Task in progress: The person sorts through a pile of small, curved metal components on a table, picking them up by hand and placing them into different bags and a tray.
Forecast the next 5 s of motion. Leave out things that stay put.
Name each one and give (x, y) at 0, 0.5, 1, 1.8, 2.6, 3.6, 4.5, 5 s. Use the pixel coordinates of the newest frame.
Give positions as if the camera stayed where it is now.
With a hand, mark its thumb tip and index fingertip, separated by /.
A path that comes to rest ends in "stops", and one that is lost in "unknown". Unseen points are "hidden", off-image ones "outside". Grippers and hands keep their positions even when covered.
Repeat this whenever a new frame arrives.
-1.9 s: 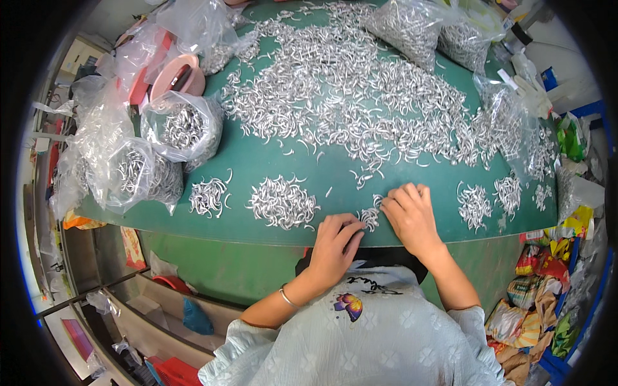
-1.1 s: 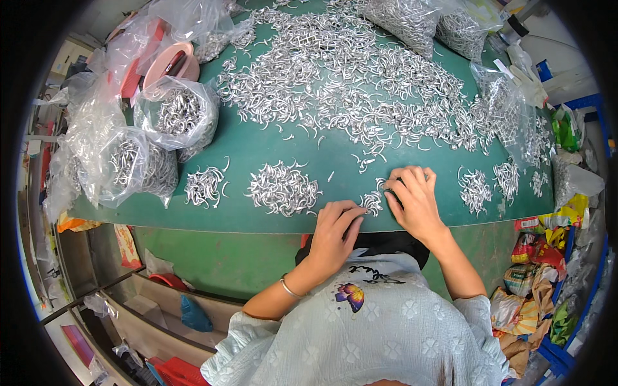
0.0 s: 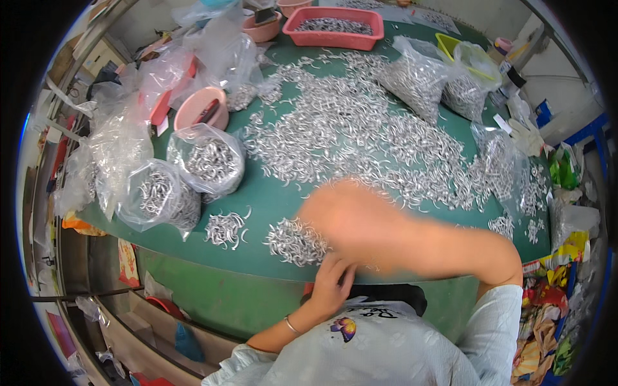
small bunch of curved metal pieces: (373, 257) (373, 257) (353, 247) (319, 230) (331, 236) hidden (331, 233) (327, 234)
left hand: (354, 267)/(356, 255) (358, 283)/(363, 274) (386, 263)/(394, 247) (342, 250)/(346, 244) (357, 261)/(358, 244) (341, 251)/(344, 237) (342, 256)/(349, 243) (352, 256)/(356, 242)
right hand: (320, 247)/(314, 226) outside outside (353, 375)/(334, 364) (376, 240)/(377, 230) (358, 238)/(357, 232) (435, 230)/(436, 229) (420, 223)/(422, 216)

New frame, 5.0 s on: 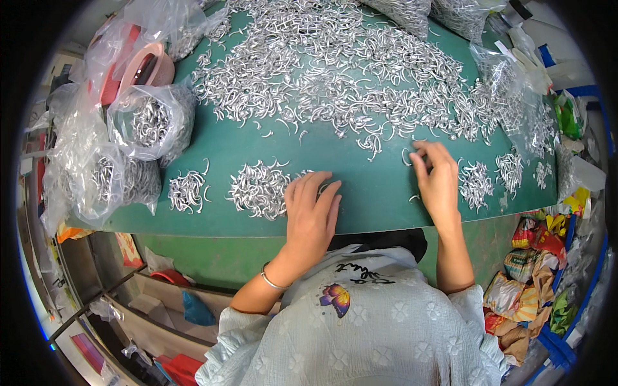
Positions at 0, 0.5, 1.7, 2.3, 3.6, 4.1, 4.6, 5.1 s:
small bunch of curved metal pieces: (301, 177) (302, 177) (300, 199) (300, 199) hidden hidden hidden hidden
left hand: (334, 201)/(337, 184) (345, 201)/(349, 182) (361, 197)/(362, 189) (355, 202)/(359, 194) (370, 200)/(380, 191) (371, 204)/(388, 185) (370, 201)/(386, 183) (370, 201)/(384, 189)
right hand: (415, 156)/(417, 147) (397, 168)/(397, 163) (385, 173)/(390, 167) (386, 177)/(390, 174) (398, 153)/(403, 152) (393, 155)/(398, 148) (494, 164)/(499, 164) (433, 150)/(438, 146)

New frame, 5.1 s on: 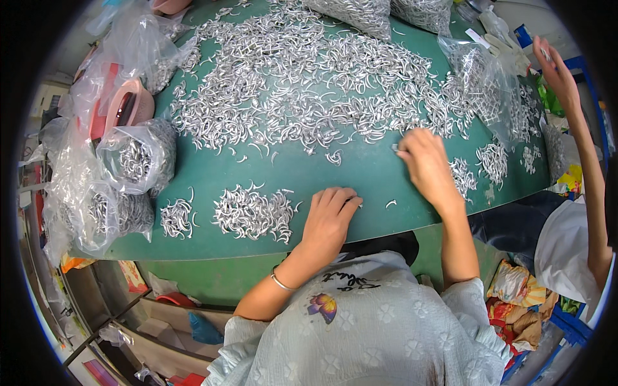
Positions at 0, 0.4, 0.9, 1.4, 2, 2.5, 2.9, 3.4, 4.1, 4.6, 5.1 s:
right hand: (409, 153)/(413, 148) (432, 148)/(437, 143) (388, 148)/(393, 145) (387, 140)/(390, 137) (387, 134)/(387, 132) (466, 154)/(470, 154) (467, 152)/(473, 142) (388, 129)/(386, 119) (402, 152)/(404, 143) (408, 147)/(411, 141) (393, 161)/(397, 154)

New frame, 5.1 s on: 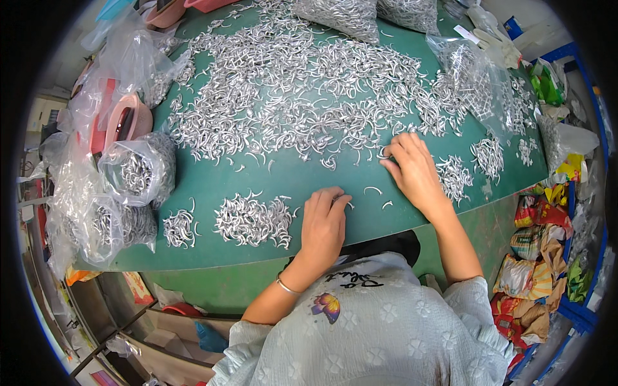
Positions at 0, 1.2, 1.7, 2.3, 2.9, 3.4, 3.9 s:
curved silver metal piece: (373, 188) (373, 188) (376, 187) (380, 186) (362, 195) (362, 195) hidden
left hand: (338, 210)/(348, 196) (362, 204)/(366, 183) (366, 209)/(379, 193) (366, 208)/(379, 192) (351, 217)/(358, 205) (319, 212)/(317, 192) (339, 207)/(344, 181)
right hand: (386, 162)/(389, 156) (397, 156)/(398, 151) (395, 179)/(401, 172) (394, 155)/(396, 152) (392, 166)/(397, 162) (392, 178)/(392, 173) (365, 211)/(358, 189)

